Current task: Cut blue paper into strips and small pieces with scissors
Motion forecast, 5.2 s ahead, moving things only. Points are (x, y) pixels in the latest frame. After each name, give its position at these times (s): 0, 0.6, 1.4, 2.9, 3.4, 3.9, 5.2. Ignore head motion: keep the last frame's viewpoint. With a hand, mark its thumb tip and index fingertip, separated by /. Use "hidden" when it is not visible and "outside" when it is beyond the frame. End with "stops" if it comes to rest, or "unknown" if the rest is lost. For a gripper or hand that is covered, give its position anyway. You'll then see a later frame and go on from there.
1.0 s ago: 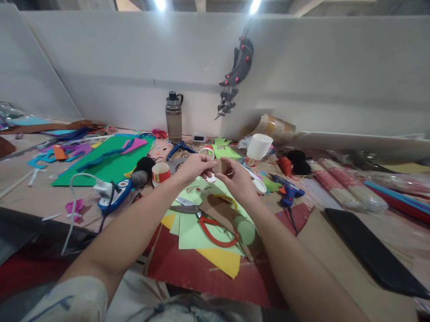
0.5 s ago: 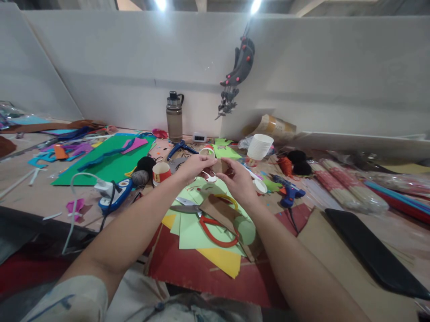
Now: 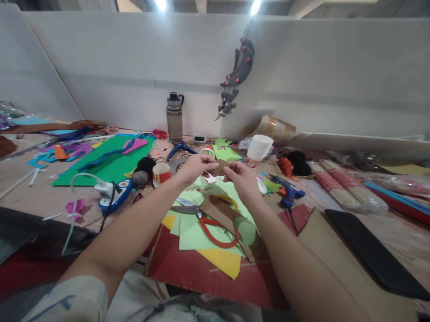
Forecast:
left hand: (220, 165)/(217, 167) (224, 166)/(220, 170) (220, 162)/(217, 171) (217, 180)/(218, 169) (220, 181)/(218, 168) (216, 184)/(217, 174) (216, 170)/(216, 165)
right hand: (223, 167)/(225, 167) (225, 166)/(225, 169) (216, 173)/(219, 161) (217, 175)/(217, 165) (217, 175)/(218, 165) (217, 178)/(217, 168) (216, 174)/(218, 164)

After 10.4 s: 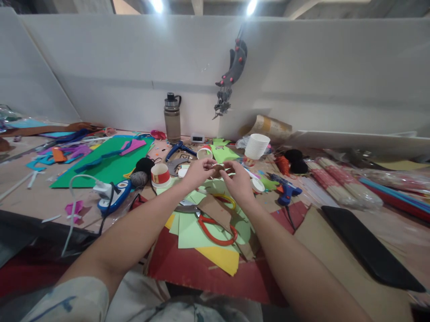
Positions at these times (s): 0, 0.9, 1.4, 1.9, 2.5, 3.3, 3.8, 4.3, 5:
left hand: (218, 171)/(218, 165) (218, 172)/(216, 167) (216, 174)/(217, 170) (216, 174)/(218, 169) (217, 173)/(218, 168) (220, 177)/(218, 170) (219, 174)/(216, 170) (217, 175)/(212, 173) (217, 162)/(217, 168)
right hand: (222, 171)/(222, 165) (219, 172)/(220, 168) (219, 173)/(219, 170) (218, 173)/(220, 170) (220, 172)/(222, 166) (219, 179)/(220, 171) (223, 172)/(226, 170) (226, 167)/(228, 166) (222, 168)/(224, 166)

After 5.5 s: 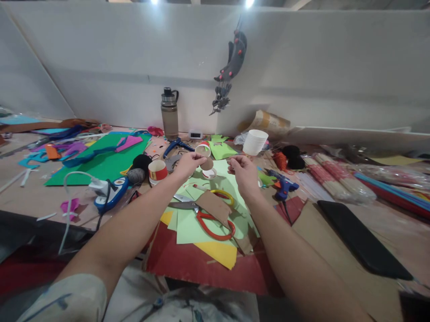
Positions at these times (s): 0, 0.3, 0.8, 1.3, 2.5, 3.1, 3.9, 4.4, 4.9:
small brown cardboard disc: (207, 164) (208, 170) (210, 173) (207, 170) (218, 174) stops
red and yellow handled scissors: (206, 212) (206, 212) (206, 212) (206, 212) (208, 205) (208, 206) (237, 185) (241, 189) (240, 191)
light green paper sheet: (196, 229) (196, 229) (196, 229) (196, 229) (196, 229) (196, 229) (196, 229) (206, 224) (203, 221)
left hand: (207, 158)/(206, 159) (209, 166)/(208, 165) (214, 183)/(210, 171) (209, 179)/(207, 165) (192, 149)/(192, 149) (137, 103)/(140, 107) (196, 233)/(205, 204) (193, 206)/(196, 198) (190, 198)/(194, 197)
right hand: (232, 159)/(230, 159) (228, 161)/(227, 161) (229, 160)/(229, 160) (249, 147)/(251, 147) (233, 204)/(219, 196) (227, 199)/(222, 190) (241, 192)/(246, 178) (245, 196)/(248, 185) (220, 214)/(219, 204)

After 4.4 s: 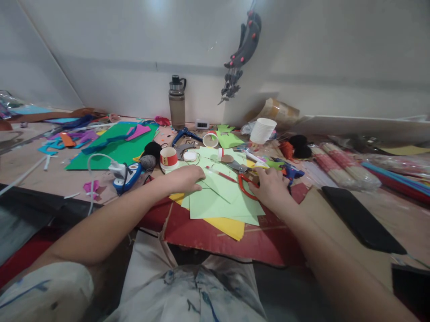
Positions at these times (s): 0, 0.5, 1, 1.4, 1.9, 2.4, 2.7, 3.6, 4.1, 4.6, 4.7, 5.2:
yellow paper sheet: (227, 227) (227, 227) (227, 227) (227, 227) (227, 227) (227, 227) (227, 227) (227, 227) (227, 227) (227, 227) (227, 227) (212, 215)
light green paper sheet: (215, 203) (213, 200) (208, 198) (209, 196) (209, 192) (209, 188) (211, 187) (215, 188) (211, 186) (214, 184) (215, 183) (214, 191)
left hand: (201, 189)/(204, 182) (199, 181)/(202, 182) (199, 179)/(205, 180) (205, 186)/(205, 185) (199, 187)/(196, 188) (197, 200)/(194, 191) (195, 186)/(196, 188) (197, 185)/(198, 187) (201, 185)/(197, 189) (199, 208)/(217, 172) (204, 201)/(213, 175) (194, 202)/(198, 202)
right hand: (250, 181)/(254, 171) (227, 196)/(226, 187) (211, 219)/(209, 207) (219, 194)/(220, 200) (216, 210)/(213, 207) (217, 202)/(219, 206) (213, 210)/(212, 210) (210, 212)/(211, 218) (209, 201)/(214, 209) (218, 202)/(213, 200) (221, 200)/(215, 197) (213, 200)/(210, 186)

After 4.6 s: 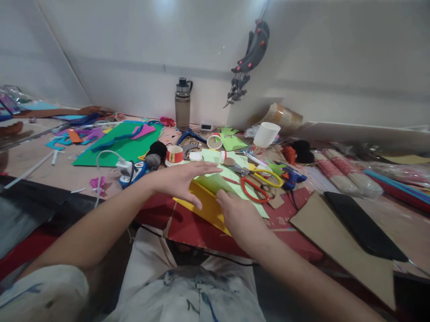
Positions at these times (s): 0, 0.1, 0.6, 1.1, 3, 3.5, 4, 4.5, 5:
yellow paper sheet: (208, 207) (208, 207) (215, 215) (211, 218) hidden (250, 109) (224, 185) (212, 198) (209, 201)
light green paper sheet: (218, 183) (219, 183) (219, 191) (211, 192) (233, 207) stops
left hand: (203, 206)/(222, 172) (209, 200)/(219, 174) (198, 201)/(202, 201) (196, 204)/(196, 207) unknown
right hand: (221, 202)/(216, 200) (224, 200)/(218, 197) (218, 199)/(215, 186) (207, 208)/(204, 192) (247, 175)/(224, 161) (267, 129)/(265, 123) unknown

